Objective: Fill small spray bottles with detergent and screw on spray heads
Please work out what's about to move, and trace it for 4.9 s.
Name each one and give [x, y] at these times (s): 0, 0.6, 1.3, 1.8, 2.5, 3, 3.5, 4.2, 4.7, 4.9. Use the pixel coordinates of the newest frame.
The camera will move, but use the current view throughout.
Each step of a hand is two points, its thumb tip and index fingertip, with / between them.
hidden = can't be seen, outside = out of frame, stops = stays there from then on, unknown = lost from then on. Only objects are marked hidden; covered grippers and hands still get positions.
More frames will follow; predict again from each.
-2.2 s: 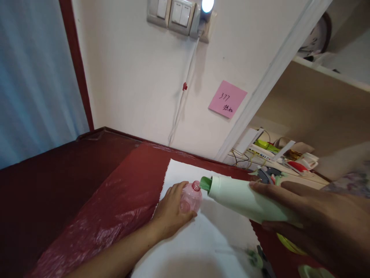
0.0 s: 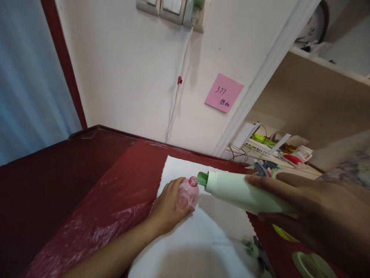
pale green detergent jug: [250, 194] [250, 194] [250, 194] [250, 194] [250, 194] [251, 198] [275, 215] [228, 168] [217, 166] [217, 167]
right hand: [274, 205]/[249, 184] [275, 206]/[250, 185] [273, 206]/[247, 185] [271, 206]/[248, 184] [267, 207]/[246, 185] [267, 212]/[253, 186] [275, 207]/[275, 181] [241, 166]/[251, 155] [232, 172]/[238, 161] [244, 185]/[242, 173]

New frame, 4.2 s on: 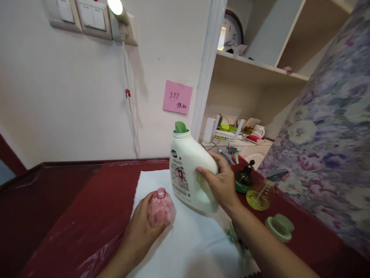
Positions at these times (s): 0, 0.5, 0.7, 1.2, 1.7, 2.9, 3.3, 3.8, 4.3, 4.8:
grey and green spray head with tube: [236, 238] [236, 238] [236, 238] [239, 235] [244, 237] [249, 242] [238, 201] [203, 174] [169, 187] [169, 191]
left hand: [163, 217]/[156, 192] [164, 216]/[156, 192] [164, 215]/[157, 191] [166, 212]/[156, 190] [166, 215]/[156, 191] [165, 218]/[156, 193] [163, 221]/[156, 194] [164, 225]/[156, 196] stops
right hand: [199, 167]/[207, 153] [197, 174]/[202, 160] [209, 182]/[207, 171] [237, 247]/[228, 219] [239, 241]/[237, 234] [245, 243]/[242, 238] [234, 206]/[228, 198] [206, 176]/[197, 181] [165, 190]/[164, 195] [170, 193]/[149, 191]

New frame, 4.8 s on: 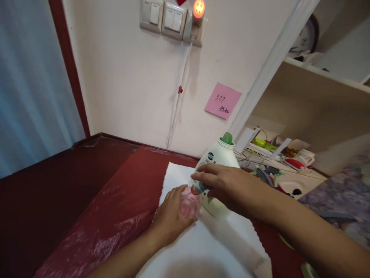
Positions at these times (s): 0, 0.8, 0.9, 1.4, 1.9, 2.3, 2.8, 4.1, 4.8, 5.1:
small pink bottle: [190, 203] [191, 202] [191, 201] [193, 205] stops
grey and green spray head with tube: [201, 186] [204, 182] [204, 182] [204, 183] [196, 180] [195, 180] stops
left hand: [192, 215]/[187, 186] [193, 211]/[187, 182] [194, 212]/[188, 182] [197, 201]/[192, 176] [195, 203]/[195, 188] [193, 204]/[196, 188] [195, 204]/[196, 186] [202, 188]/[199, 182] [202, 188]/[201, 184] [206, 190]/[196, 180]
right hand: [212, 189]/[193, 180] [281, 272]/[269, 260] [263, 260]/[251, 243] [219, 192]/[218, 176] [209, 182]/[201, 173] [209, 181]/[199, 173] stops

